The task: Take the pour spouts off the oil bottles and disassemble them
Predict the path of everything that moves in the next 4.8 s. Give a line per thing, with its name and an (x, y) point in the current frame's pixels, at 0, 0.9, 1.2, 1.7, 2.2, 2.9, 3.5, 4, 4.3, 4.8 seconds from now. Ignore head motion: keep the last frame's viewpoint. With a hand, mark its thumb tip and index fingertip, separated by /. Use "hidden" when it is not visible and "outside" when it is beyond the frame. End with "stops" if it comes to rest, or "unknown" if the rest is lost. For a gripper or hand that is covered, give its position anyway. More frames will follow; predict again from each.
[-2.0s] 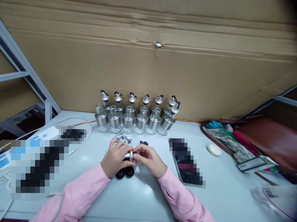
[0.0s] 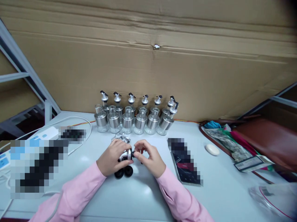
silver spout body: (126, 155) (124, 150) (117, 148) (119, 140) (118, 143) (114, 149) (114, 149) hidden hidden hidden
black round spout stopper: (133, 154) (131, 151) (132, 152) (138, 146) (133, 160) (133, 163) stops
left hand: (133, 160)/(132, 150) (130, 156)/(128, 149) (122, 149)/(121, 148) (120, 143)/(121, 133) (122, 146)/(123, 133) (116, 140)/(108, 147) (111, 142)/(105, 150) (111, 144)/(106, 153) (113, 144)/(107, 153) (114, 144)/(107, 153)
right hand: (134, 154)/(134, 148) (131, 155)/(133, 155) (135, 155)/(137, 157) (137, 147)/(138, 146) (133, 162)/(133, 160) (152, 155)/(165, 175) (154, 159)/(160, 171) (143, 171)/(141, 155) (144, 170)/(142, 160) (142, 169)/(140, 164)

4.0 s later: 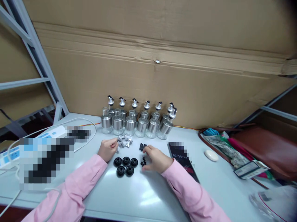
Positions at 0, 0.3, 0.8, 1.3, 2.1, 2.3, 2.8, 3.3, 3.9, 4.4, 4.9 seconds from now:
right hand: (143, 171)/(142, 156) (144, 170)/(143, 161) (142, 170)/(141, 164) (141, 168)/(138, 167) (146, 165)/(142, 163) (146, 168)/(142, 162) (149, 164)/(142, 161) (151, 162)/(141, 158) (149, 162)/(142, 160) (143, 168)/(139, 162) (144, 164)/(140, 164)

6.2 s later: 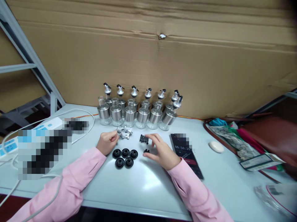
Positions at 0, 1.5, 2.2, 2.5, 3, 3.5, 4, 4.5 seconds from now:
glass oil bottle with steel sleeve: (168, 119) (161, 132) (151, 145) (150, 147) (153, 143) (162, 129) (169, 128) (169, 124)
silver spout body: (177, 104) (132, 138) (126, 144) (125, 146) (123, 143) (121, 136) (122, 133) (121, 132)
black spout lever: (181, 99) (125, 139) (120, 146) (118, 151) (116, 144) (117, 140) (124, 139) (123, 134)
black round spout stopper: hidden (140, 138) (134, 143) (133, 143) (133, 143) (127, 132) hidden hidden
left hand: (117, 135)/(110, 143) (144, 134)/(146, 134) (137, 142)/(140, 140) (135, 145)/(137, 141) (134, 141)/(138, 141) (128, 135)/(126, 127) (127, 132)/(126, 128) (126, 133)/(122, 125)
right hand: (144, 154)/(143, 137) (156, 133)/(150, 126) (141, 154)/(147, 140) (137, 157)/(145, 141) (142, 147)/(148, 135) (155, 130)/(164, 120) (168, 127)/(174, 120) (171, 128)/(172, 121)

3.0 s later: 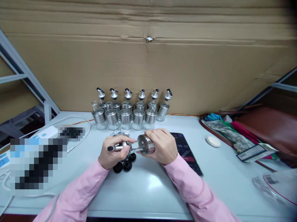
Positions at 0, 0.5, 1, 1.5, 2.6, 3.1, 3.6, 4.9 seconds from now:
glass oil bottle with steel sleeve: (148, 144) (158, 129) (165, 127) (165, 124) (164, 119) stops
silver spout body: (120, 146) (118, 139) (118, 137) (117, 136) (130, 146) (129, 146) (125, 149) (121, 148)
black spout lever: (112, 148) (113, 144) (121, 142) (120, 137) (135, 145) (133, 143) (149, 137) (148, 141)
black round spout stopper: (128, 146) (122, 135) hidden hidden (124, 146) hidden hidden hidden
left hand: (129, 144)/(134, 143) (124, 138)/(121, 130) (122, 135)/(120, 131) (122, 136)/(117, 128) (124, 144)/(132, 147) (131, 148)/(132, 145) (126, 148)/(127, 151) (124, 145)/(124, 149)
right hand: (138, 149)/(143, 136) (150, 131)/(159, 120) (163, 126)/(169, 119) (167, 128)/(167, 120) (131, 151)/(135, 140) (130, 148)/(132, 138) (151, 132)/(148, 138) (150, 145)/(147, 142)

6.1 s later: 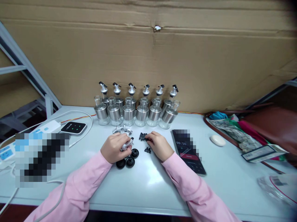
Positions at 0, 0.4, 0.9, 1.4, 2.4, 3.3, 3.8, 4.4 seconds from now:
silver spout body: (126, 145) (126, 146) (126, 144) (127, 143) (132, 145) (130, 144) stops
tiny black spout cap: (132, 139) (132, 139) (132, 138) (134, 140) (137, 143) (149, 139) (149, 143) (149, 145)
left hand: (129, 143)/(128, 147) (129, 144)/(129, 147) (129, 144)/(129, 146) (126, 144)/(130, 141) (134, 146)/(135, 145) (133, 144)/(133, 143) stops
right hand: (149, 141)/(144, 139) (146, 140)/(143, 139) (147, 140)/(144, 139) (146, 136)/(142, 135) (139, 144)/(136, 144) (149, 135)/(149, 139) (151, 143)/(150, 147) (151, 144)/(148, 147)

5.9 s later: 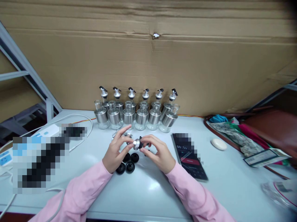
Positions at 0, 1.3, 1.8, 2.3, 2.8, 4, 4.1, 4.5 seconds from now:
silver spout body: (136, 144) (134, 153) (134, 152) (132, 151) (131, 149) (130, 156) (130, 155) (127, 152)
black round spout stopper: (141, 144) (140, 153) (140, 152) (138, 151) (137, 148) (138, 154) stops
left hand: (131, 144)/(133, 144) (140, 162)/(138, 148) (139, 159)/(138, 147) (139, 157)/(138, 149) (136, 155)/(136, 144) (140, 162)/(135, 154) (139, 161)/(135, 154) (135, 157)/(129, 158)
right hand: (141, 148)/(140, 144) (140, 158)/(142, 154) (140, 155)/(143, 155) (139, 155)/(137, 159) (142, 155)/(137, 158) (137, 158)/(136, 155) (137, 158)/(137, 154) (136, 162)/(137, 160)

